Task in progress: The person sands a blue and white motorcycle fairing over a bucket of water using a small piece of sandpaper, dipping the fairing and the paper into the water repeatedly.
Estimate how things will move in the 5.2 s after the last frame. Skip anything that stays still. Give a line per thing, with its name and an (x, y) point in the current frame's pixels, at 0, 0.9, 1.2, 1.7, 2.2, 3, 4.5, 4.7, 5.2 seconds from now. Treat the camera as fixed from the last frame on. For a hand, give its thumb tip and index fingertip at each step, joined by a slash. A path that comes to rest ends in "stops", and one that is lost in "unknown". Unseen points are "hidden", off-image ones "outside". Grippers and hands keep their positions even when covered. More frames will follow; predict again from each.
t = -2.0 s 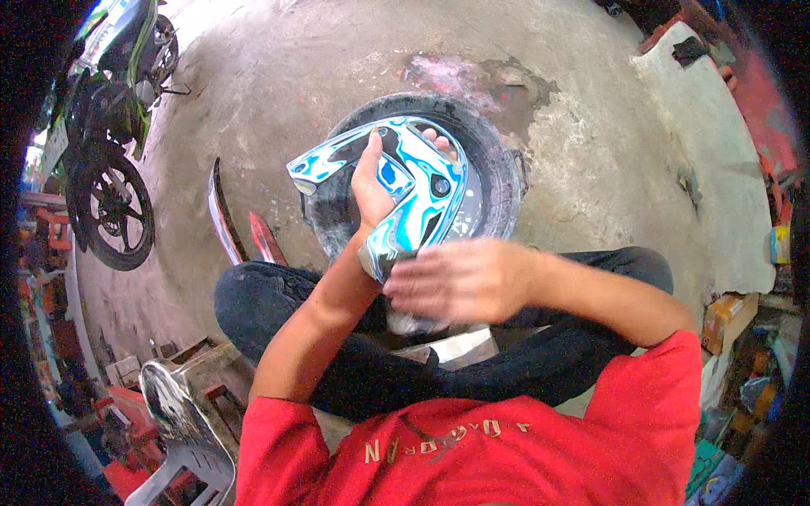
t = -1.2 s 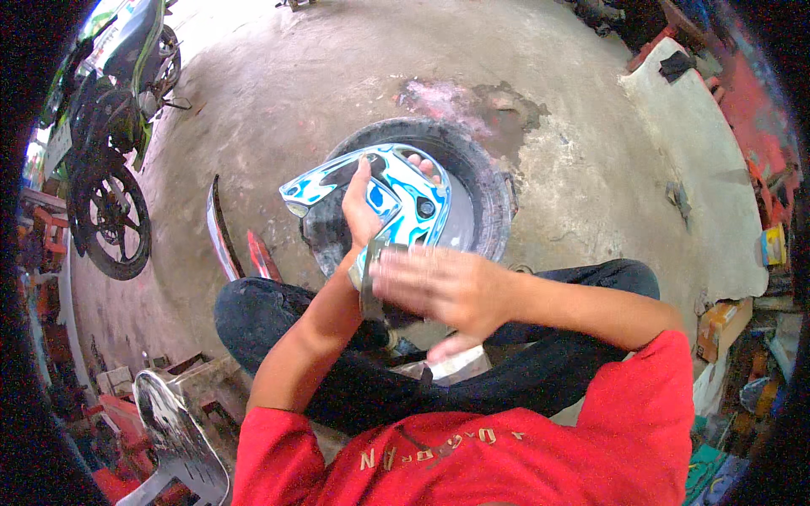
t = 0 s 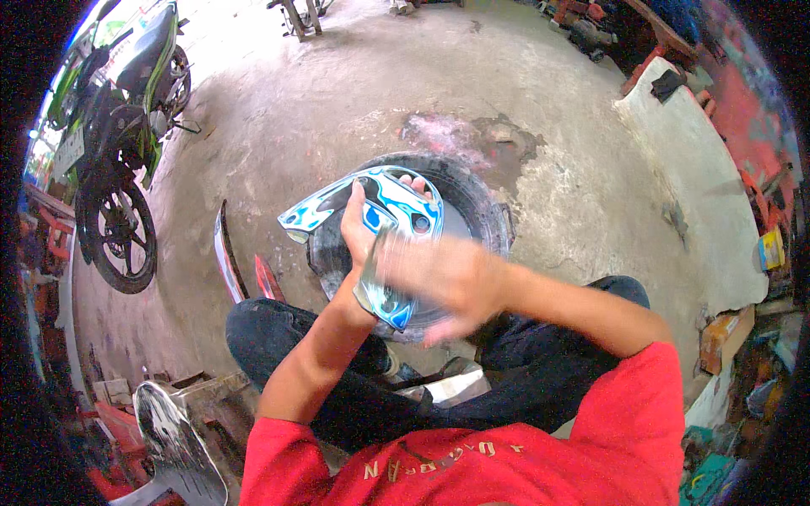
small dark piece of sandpaper: (377, 259) (381, 237) (381, 234) (376, 301) (371, 278) (388, 231) (399, 236) (401, 227) (377, 293)
right hand: (418, 312)/(393, 228) (422, 327)/(395, 227) (420, 316)/(396, 230) (425, 355)/(386, 271) (423, 365)/(380, 280) (418, 329)/(394, 231) (435, 264)/(403, 246) (432, 273)/(405, 251) (417, 295)/(389, 279)

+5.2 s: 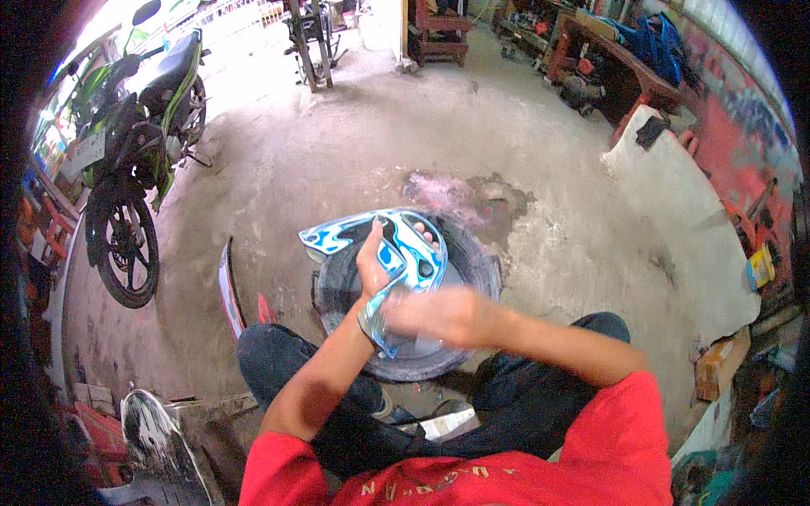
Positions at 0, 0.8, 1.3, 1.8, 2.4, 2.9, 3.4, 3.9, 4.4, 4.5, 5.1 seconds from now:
blue and white motorcycle fairing: (409, 242) (402, 232) (394, 235) (399, 242) (421, 223) (395, 225) (387, 217) (391, 209) (388, 225) stops
small dark piece of sandpaper: (385, 319) (392, 284) (416, 247) (391, 292) (463, 255) (423, 307) (438, 209) (390, 255) (415, 280) (423, 254) (420, 246)
left hand: (370, 218)/(410, 224) (367, 211)/(406, 212) (369, 217)/(406, 221) (371, 221)/(409, 224) (411, 214)/(422, 213) (401, 212)/(405, 206) (366, 195)/(394, 193) (358, 192)/(393, 196) (359, 210)/(384, 211) (357, 208)/(381, 209) (352, 210)/(378, 207)
right hand: (420, 323)/(397, 307) (432, 277)/(412, 255) (428, 288)/(407, 272) (417, 332)/(397, 317) (457, 257)/(466, 259) (424, 314)/(428, 309) (439, 212)/(442, 203) (423, 264)/(403, 241) (438, 300)/(414, 280) (443, 281)/(421, 261) (435, 279)/(412, 262)

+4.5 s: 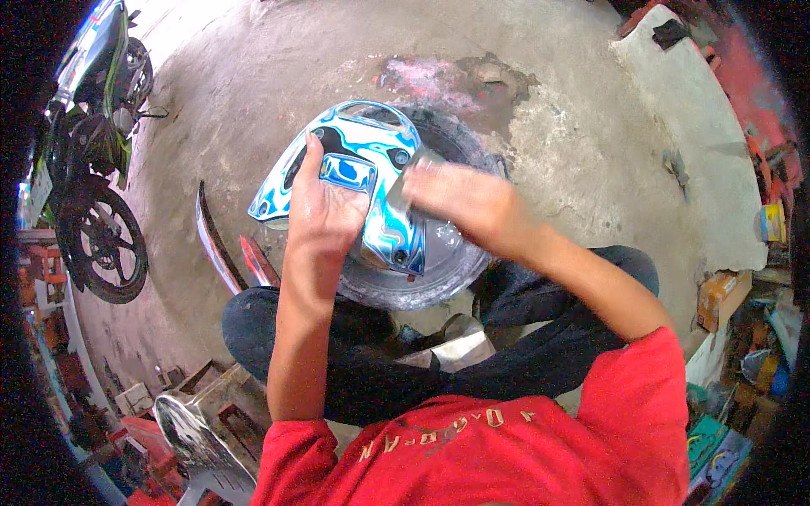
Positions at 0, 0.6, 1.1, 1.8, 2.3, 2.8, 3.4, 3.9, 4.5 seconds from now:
blue and white motorcycle fairing: (359, 142) (351, 144) (346, 144) (341, 149) (342, 145) (368, 153) (361, 149) stops
small dark piece of sandpaper: (408, 185) (401, 175) (381, 218) (383, 189) (394, 164) (385, 232) (390, 258) (399, 208) (384, 270)
left hand: (312, 132)/(346, 125) (305, 138)/(339, 126) (299, 139)/(336, 126) (294, 141)/(331, 126) (295, 138)/(334, 122) (318, 145)/(360, 130) (333, 147)/(357, 132) (336, 150)/(364, 133) (326, 149)/(348, 131)
right hand: (438, 218)/(406, 195) (427, 217)/(393, 200) (423, 220)/(387, 206) (426, 224)/(388, 214) (424, 225)/(389, 211) (434, 230)/(399, 219) (428, 254)/(396, 247) (436, 235)/(403, 226) (427, 288)/(398, 282)

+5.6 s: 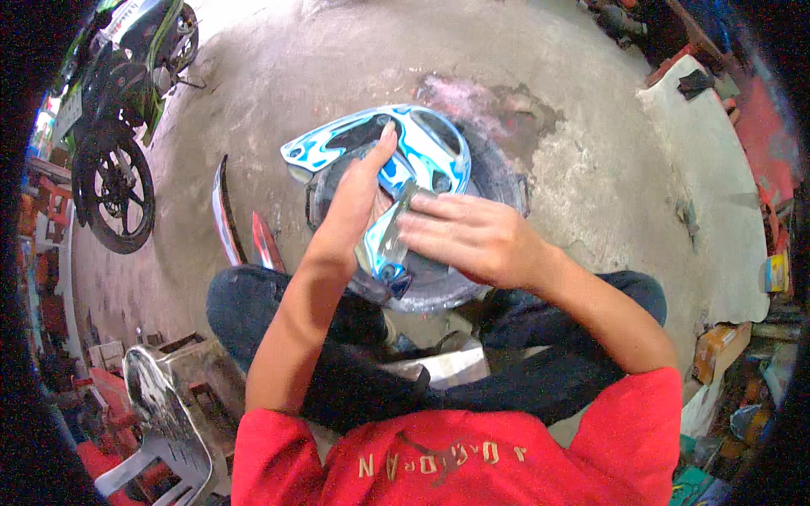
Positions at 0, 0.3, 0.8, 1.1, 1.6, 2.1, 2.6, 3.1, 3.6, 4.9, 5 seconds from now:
blue and white motorcycle fairing: (413, 149) (410, 148) (398, 149) (407, 151) (395, 143) (396, 144) (385, 137) (391, 139) (383, 135) (377, 145) (377, 143)
small dark piece of sandpaper: (402, 228) (404, 201) (403, 183) (382, 218) (403, 191) (375, 242) (410, 181) (422, 164) (424, 151) (444, 237) (442, 233)
left hand: (387, 129)/(412, 128) (388, 124)/(426, 122) (373, 123)/(414, 126) (387, 122)/(425, 127) (362, 115)/(404, 114) (351, 111)/(397, 109) (353, 113)/(383, 102) (356, 114)/(387, 103) (351, 107)/(381, 105) (349, 109)/(373, 116) (350, 108)/(374, 116)
right hand: (451, 231)/(422, 214) (446, 223)/(416, 197) (431, 234)/(404, 211) (427, 237)/(400, 215) (440, 220)/(413, 192) (424, 251)/(393, 228) (432, 237)/(405, 214) (432, 214)/(407, 192) (452, 177)/(433, 155) (437, 242)/(445, 239) (433, 238)/(444, 237)

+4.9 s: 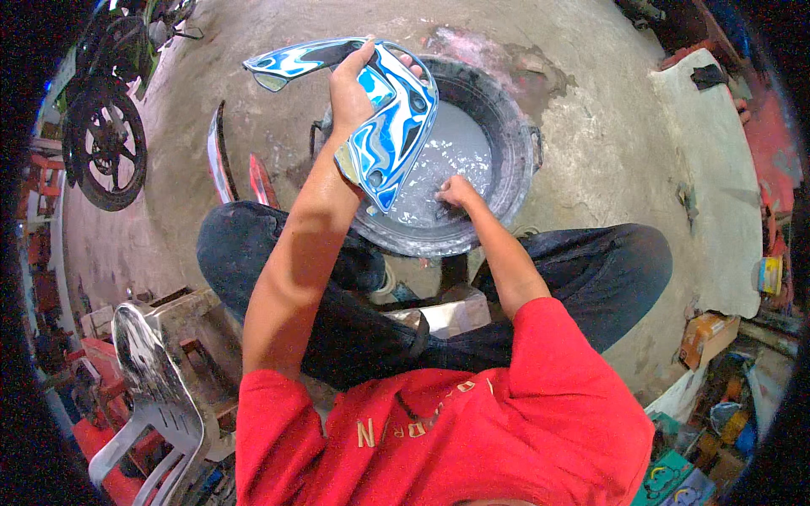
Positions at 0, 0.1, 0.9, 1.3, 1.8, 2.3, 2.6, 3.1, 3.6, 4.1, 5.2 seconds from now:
blue and white motorcycle fairing: (395, 80) (396, 77) (447, 90) (405, 88) (428, 128) (475, 129) (473, 97) (429, 128) (386, 137) (367, 136) (379, 140)
small dark piece of sandpaper: (445, 188) (444, 184) (470, 15) (435, 16) (445, 39) (487, 40) (529, 24) (480, 71) (494, 57) (401, 155) (439, 90)
left hand: (369, 42)/(393, 51) (371, 41)/(395, 51) (461, 75)/(475, 81) (427, 86)/(429, 67) (463, 111)/(467, 103) (413, 29)/(433, 68) (244, 59)/(259, 57) (399, 149)/(392, 78) (343, 144)/(354, 78) (322, 142)/(352, 86) (324, 136)/(355, 81)
right hand: (439, 193)/(447, 191) (435, 189)/(446, 188) (477, 22)/(486, 16) (439, 31)/(435, 27) (449, 26)/(434, 10) (493, 12)/(469, 25) (533, 4)/(508, 7) (492, 57)/(466, 61) (501, 62)/(486, 48) (441, 159)/(403, 131) (471, 118)/(445, 95)

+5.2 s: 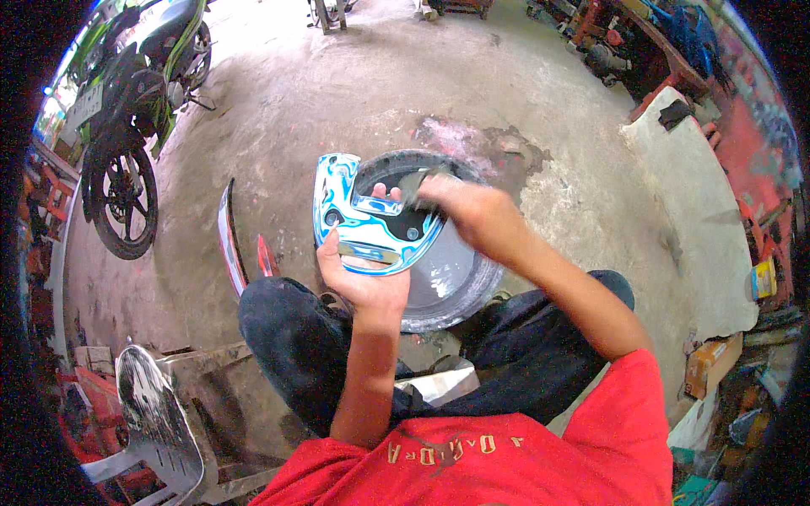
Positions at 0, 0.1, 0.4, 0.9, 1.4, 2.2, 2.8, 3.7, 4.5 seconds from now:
blue and white motorcycle fairing: (372, 233) (367, 233) (366, 233) (369, 233) (361, 233) (367, 233) (367, 234) (362, 242) (359, 242)
small dark piece of sandpaper: (419, 190) (407, 213) (411, 212) (416, 197) (397, 234) (418, 188) (413, 201) (398, 231) (399, 236)
left hand: (330, 229)/(353, 183) (325, 231)/(348, 184) (323, 234)/(345, 184) (322, 232)/(347, 184) (319, 234)/(345, 185) (319, 231)/(342, 184) (319, 230)/(345, 186) (317, 239)/(347, 195) (310, 242)/(333, 194)
right hand: (445, 211)/(424, 194) (439, 227)/(415, 210) (439, 227)/(418, 206) (439, 230)/(416, 210) (433, 247)/(408, 228) (442, 221)/(423, 199) (444, 232)/(414, 215) (432, 253)/(397, 242) (434, 248)/(403, 233)

